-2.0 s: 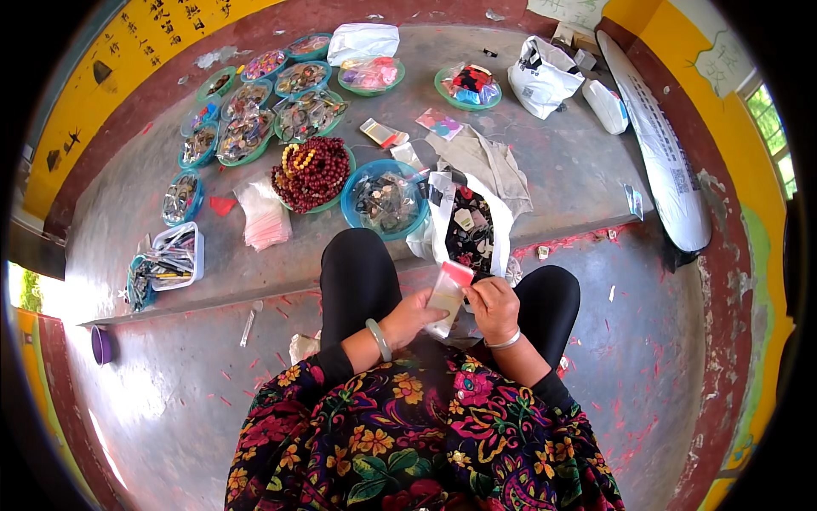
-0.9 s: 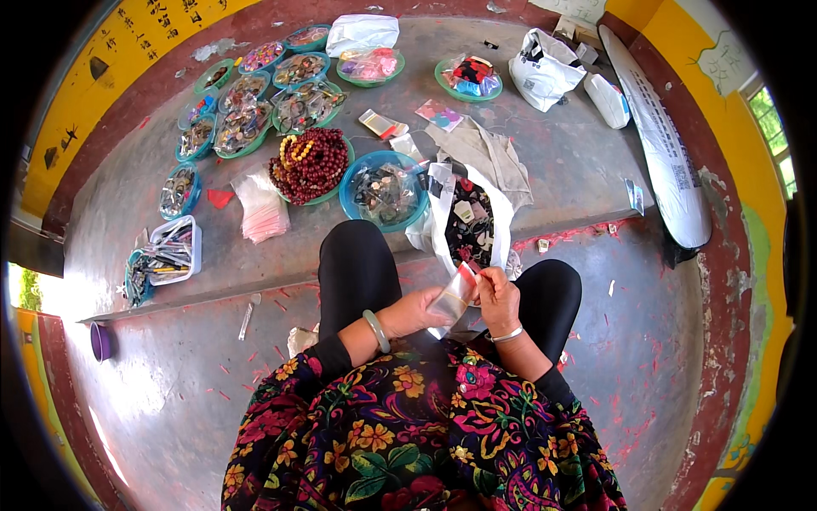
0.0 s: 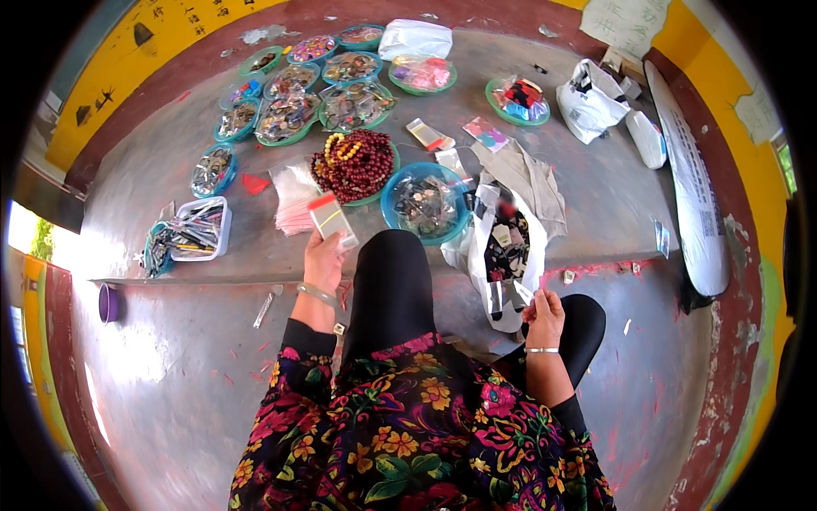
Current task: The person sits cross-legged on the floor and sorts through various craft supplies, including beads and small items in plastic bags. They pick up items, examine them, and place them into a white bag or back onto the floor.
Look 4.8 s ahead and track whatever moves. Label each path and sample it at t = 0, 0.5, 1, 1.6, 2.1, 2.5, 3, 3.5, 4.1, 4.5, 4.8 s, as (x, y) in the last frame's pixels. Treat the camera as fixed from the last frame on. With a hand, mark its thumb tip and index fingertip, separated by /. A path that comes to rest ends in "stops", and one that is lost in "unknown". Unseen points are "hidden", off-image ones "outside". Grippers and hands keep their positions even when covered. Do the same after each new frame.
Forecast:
stack of clear bags with red tops: (332, 222) (351, 236) stops
single clear bag with red strip: (527, 291) (533, 292) (510, 300) (491, 299) (495, 303) (495, 304) (496, 304) (494, 305) (494, 305) stops
left hand: (338, 232)/(336, 221) (354, 241)/(347, 237) (409, 230)/(409, 230) (486, 295)/(492, 296) (486, 302)/(493, 303) (487, 307)/(491, 306) (483, 305)/(490, 309) (484, 307)/(487, 313) (485, 309)/(487, 313) (486, 302)/(492, 302) (482, 302)/(491, 303)
right hand: (542, 289)/(537, 294) (538, 294)/(533, 299) (513, 297)/(513, 297) (496, 312)/(495, 308) (498, 313)/(498, 314) (497, 314)/(501, 316) (498, 316)/(504, 318) (496, 315)/(499, 316) (497, 314)/(497, 314) (494, 317)/(498, 318) (489, 319)/(495, 317)

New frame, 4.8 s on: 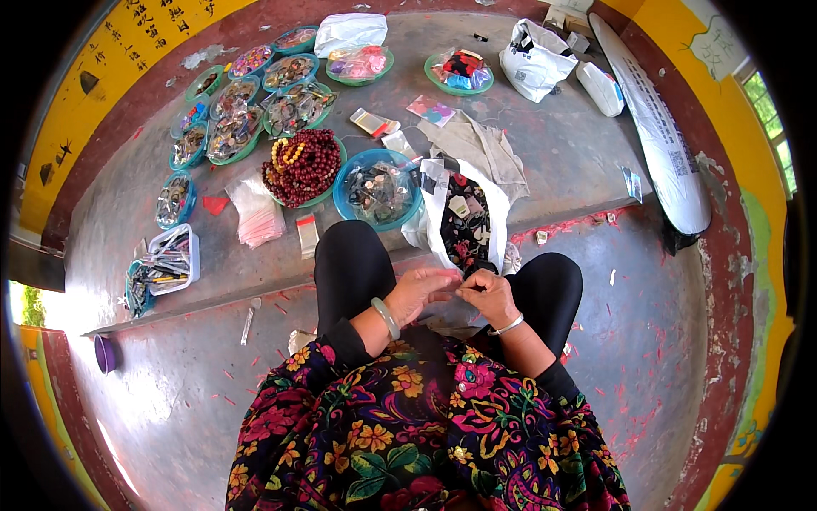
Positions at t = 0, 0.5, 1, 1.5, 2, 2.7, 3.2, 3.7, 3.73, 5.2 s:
single clear bag with red strip: (456, 282) (454, 283) (453, 290) (448, 291) (456, 296) (463, 274) (458, 274) (463, 284) (463, 286) (445, 295)
left hand: (446, 276)/(456, 276) (447, 285)/(447, 282) (449, 287)/(450, 284) (447, 286)/(448, 284) (454, 290)/(453, 292) (450, 280)/(447, 262) (442, 270)/(450, 268) (461, 289)/(464, 274) (460, 288)/(463, 276) (446, 285)/(452, 285)
right hand: (458, 293)/(465, 290) (458, 284)/(468, 269) (463, 287)/(463, 284) (456, 293)/(456, 288) (451, 304)/(457, 295) (478, 269)/(467, 280) (479, 267)/(460, 275) (457, 292)/(465, 293) (456, 295)/(463, 295) (453, 304)/(454, 301)

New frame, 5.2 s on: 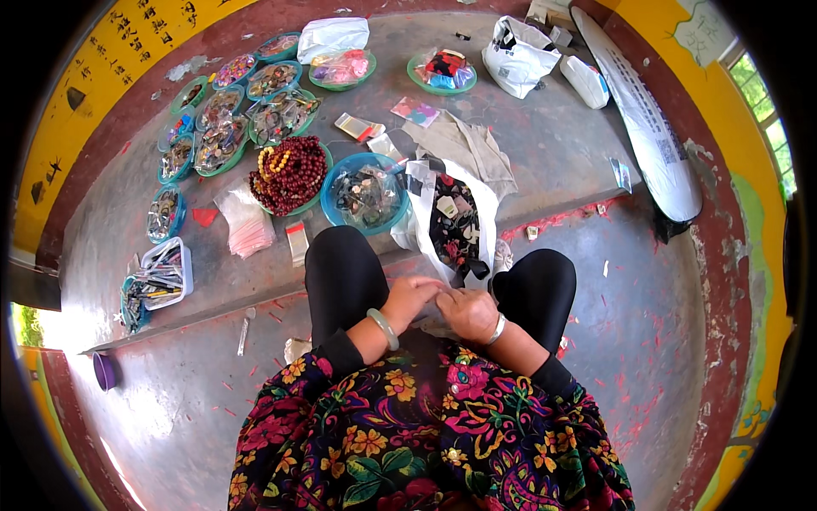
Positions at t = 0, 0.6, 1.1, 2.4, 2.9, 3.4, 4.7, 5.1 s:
single clear bag with red strip: (437, 296) (421, 284) (426, 280) (426, 280) (425, 279) (423, 278) (423, 270) (427, 273)
left hand: (437, 286)/(444, 285) (418, 286)/(428, 281) (420, 282)/(430, 279) (419, 283)/(428, 284) (418, 283)/(426, 283) (418, 280)/(428, 278) (420, 273)/(432, 271) (426, 280)/(437, 276)
right hand: (445, 305)/(446, 301) (442, 239)/(446, 225) (456, 229)/(449, 218) (472, 192)/(469, 192) (456, 229)/(456, 224) (456, 200)/(459, 203) (452, 247)/(441, 245) (441, 270)/(434, 252)

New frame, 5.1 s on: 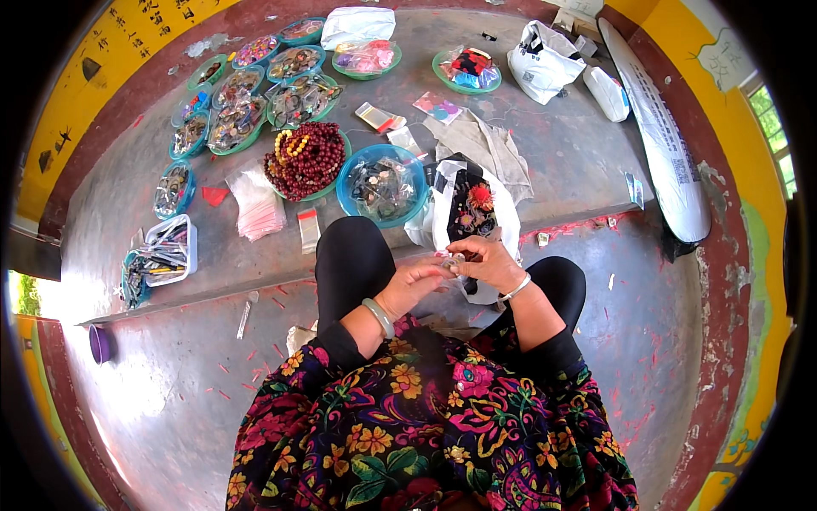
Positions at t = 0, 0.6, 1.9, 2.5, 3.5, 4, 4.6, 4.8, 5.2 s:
small round pendant: (456, 262) (470, 238) hidden hidden hidden hidden hidden hidden hidden
trinket with red cord: hidden hidden (479, 214) (475, 229) (451, 266) (448, 270) (450, 271) (445, 272) (444, 269)
left hand: (439, 279)/(451, 276) (426, 264)/(437, 262) (428, 267)/(437, 267) (427, 267)/(436, 266) (436, 272)/(443, 268) (442, 279)/(448, 269) (442, 282)/(448, 279) (441, 279)/(448, 276) (446, 284)/(452, 278)
right hand: (455, 269)/(449, 250) (473, 231)/(474, 235) (475, 212)/(473, 210) (480, 212)/(474, 216) (446, 266)/(449, 262) (452, 273)/(444, 264) (451, 274)/(448, 267) stops

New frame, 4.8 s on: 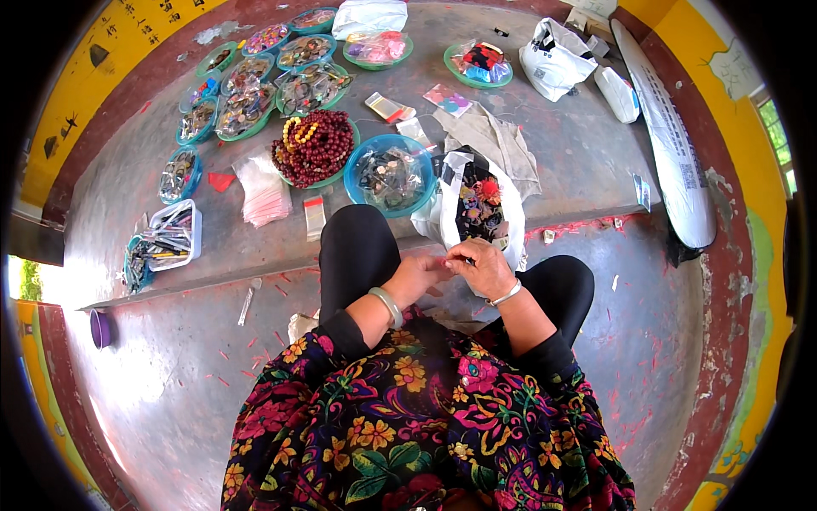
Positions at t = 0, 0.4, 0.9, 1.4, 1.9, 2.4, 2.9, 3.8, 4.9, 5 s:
single clear bag with red strip: (442, 266) (443, 266) (441, 260) (442, 254) (444, 261) (445, 262) (445, 263) (441, 257) (453, 253) (454, 253)
left hand: (446, 271)/(453, 268) (451, 276)/(457, 270) (447, 269)/(455, 263) (445, 261)/(451, 250) (449, 269)/(455, 259) (446, 270)/(455, 257) (447, 273)/(457, 257) (445, 269)/(454, 256) (438, 246)/(445, 251) (443, 254)/(450, 256)
right hand: (451, 265)/(453, 257) (454, 266)/(456, 263) (450, 261)/(447, 256) (456, 257)/(460, 249) (455, 264)/(452, 259) (458, 264)/(450, 259) (460, 266)/(447, 258) (455, 268)/(448, 257) (473, 235)/(472, 237) (475, 233)/(473, 234)

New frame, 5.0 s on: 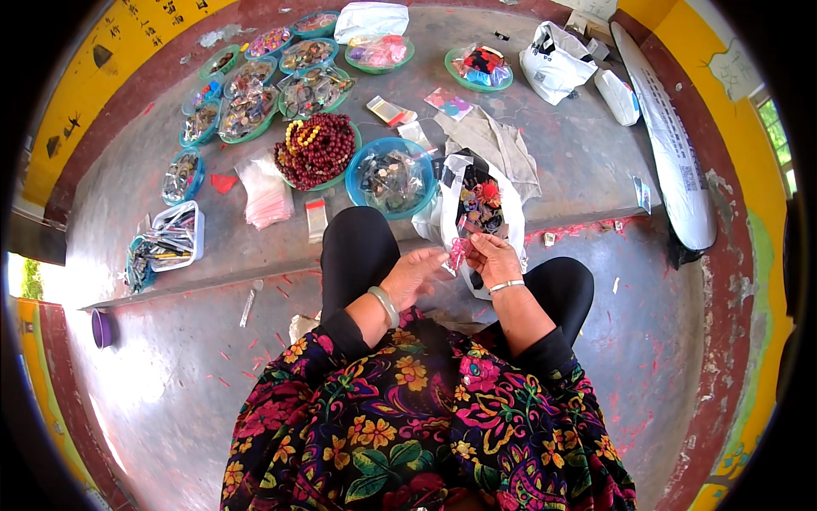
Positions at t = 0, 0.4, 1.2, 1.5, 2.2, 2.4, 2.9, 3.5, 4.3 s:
single clear bag with red strip: (454, 254) (450, 247) (447, 256) (448, 256) (446, 260) (445, 260) (444, 262) (435, 268) (436, 273)
trinket with red cord: (457, 254) (451, 254) (447, 268) (448, 267) (446, 274) (445, 274) (445, 278) hidden hidden
left hand: (444, 255)/(450, 258) (448, 271)/(451, 267) (439, 246)/(444, 240) (437, 246)/(444, 242) (436, 247)/(444, 247) (434, 248)/(440, 248) (435, 252)/(443, 250) (438, 267)/(448, 263) (436, 273)/(438, 279)
right hand: (475, 235)/(473, 236) (465, 242)/(463, 242) (456, 246)/(454, 247) (455, 248)/(454, 247) (459, 246)/(457, 246) (453, 249)/(452, 249) (455, 249)/(453, 253) (446, 262)/(445, 259) (447, 267)/(449, 267)

